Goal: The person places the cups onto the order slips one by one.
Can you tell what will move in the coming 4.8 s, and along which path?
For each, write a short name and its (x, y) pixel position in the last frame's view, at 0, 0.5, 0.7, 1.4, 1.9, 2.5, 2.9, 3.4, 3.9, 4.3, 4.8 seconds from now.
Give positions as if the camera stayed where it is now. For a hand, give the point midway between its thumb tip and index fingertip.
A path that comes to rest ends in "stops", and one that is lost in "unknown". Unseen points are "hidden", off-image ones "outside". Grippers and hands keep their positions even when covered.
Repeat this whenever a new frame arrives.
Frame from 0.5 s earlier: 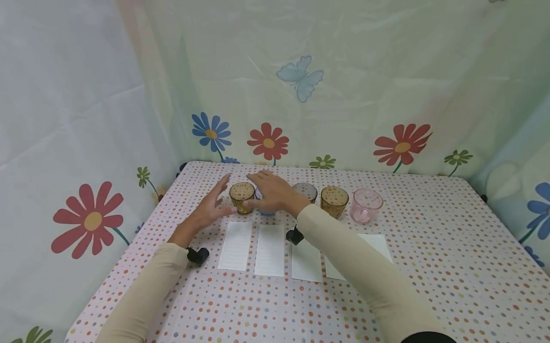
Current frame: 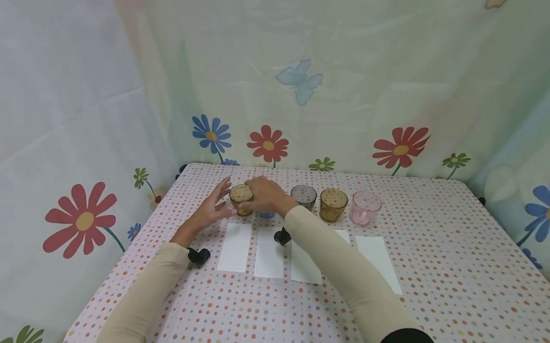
amber glass cup: (242, 199) (241, 200) (239, 200) (234, 212) (234, 226) stops
left hand: (244, 193) (243, 195) (241, 196) (238, 210) (236, 221) (239, 221) (246, 220) (253, 223) stops
right hand: (253, 195) (253, 197) (251, 198) (247, 209) (246, 222) (246, 223) (255, 203) (264, 189) (273, 188) (275, 194) (274, 195)

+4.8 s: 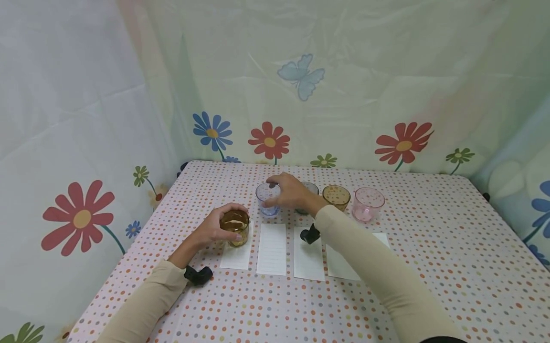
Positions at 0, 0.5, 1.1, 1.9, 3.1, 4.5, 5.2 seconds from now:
blue glass cup: (268, 199) (266, 208) (268, 224) (271, 230) stops
gray glass cup: (310, 191) (310, 191) (310, 191) (310, 191) (310, 191) (303, 203) (304, 224)
right hand: (276, 193) (273, 202) (274, 219) (278, 226) (309, 188) (312, 197) (313, 218)

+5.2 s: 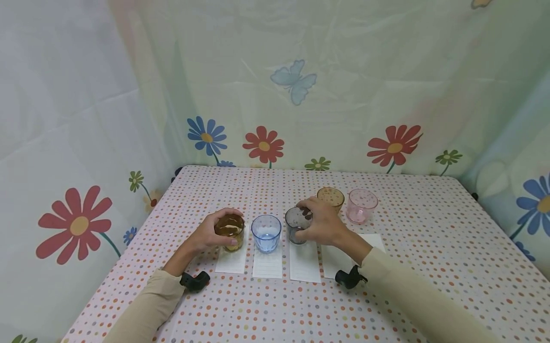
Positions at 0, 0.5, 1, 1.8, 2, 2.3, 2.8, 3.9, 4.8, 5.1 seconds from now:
gray glass cup: (299, 225) (302, 232) (302, 237) stops
amber glass cup: (330, 199) (330, 199) (330, 199) (330, 199) (330, 199) (330, 199) (328, 203) (329, 209) (334, 228) (335, 232)
right hand: (308, 220) (311, 228) (311, 235) (314, 221) (318, 209) (321, 203) (328, 195) (334, 202) (337, 221) (338, 226)

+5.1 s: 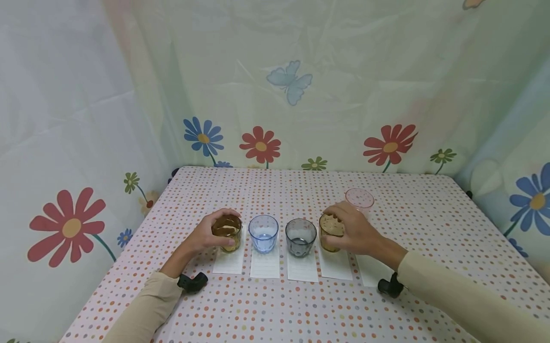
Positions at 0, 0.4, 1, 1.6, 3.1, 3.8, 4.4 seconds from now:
pink glass cup: (360, 201) (360, 201) (360, 201) (360, 201) (364, 208) (369, 221) (372, 238)
right hand: (335, 225) (338, 230) (348, 212) (356, 195) (374, 198) (380, 213) (383, 230)

